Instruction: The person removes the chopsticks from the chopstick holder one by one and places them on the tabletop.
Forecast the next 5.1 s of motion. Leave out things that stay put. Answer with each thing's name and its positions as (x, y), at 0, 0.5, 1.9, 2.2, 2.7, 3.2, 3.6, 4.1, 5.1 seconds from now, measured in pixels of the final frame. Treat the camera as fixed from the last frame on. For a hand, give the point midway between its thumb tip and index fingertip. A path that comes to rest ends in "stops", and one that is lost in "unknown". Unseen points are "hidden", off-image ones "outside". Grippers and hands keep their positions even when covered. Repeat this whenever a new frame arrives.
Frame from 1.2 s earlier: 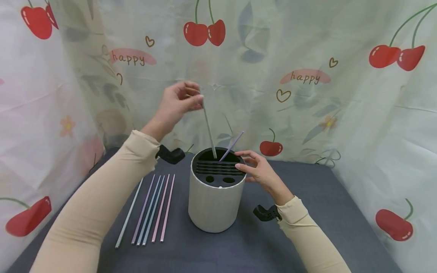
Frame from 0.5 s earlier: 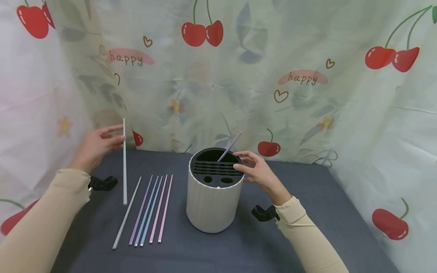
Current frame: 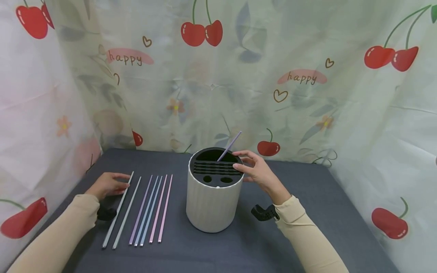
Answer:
purple chopstick: (227, 149) (227, 149) (227, 149) (227, 149) (227, 149) (226, 149) (225, 148) (174, 92) (133, 203)
left hand: (133, 180) (135, 185) (149, 140) (184, 113) (225, 130) (230, 144) (229, 143) (167, 69) (145, 174)

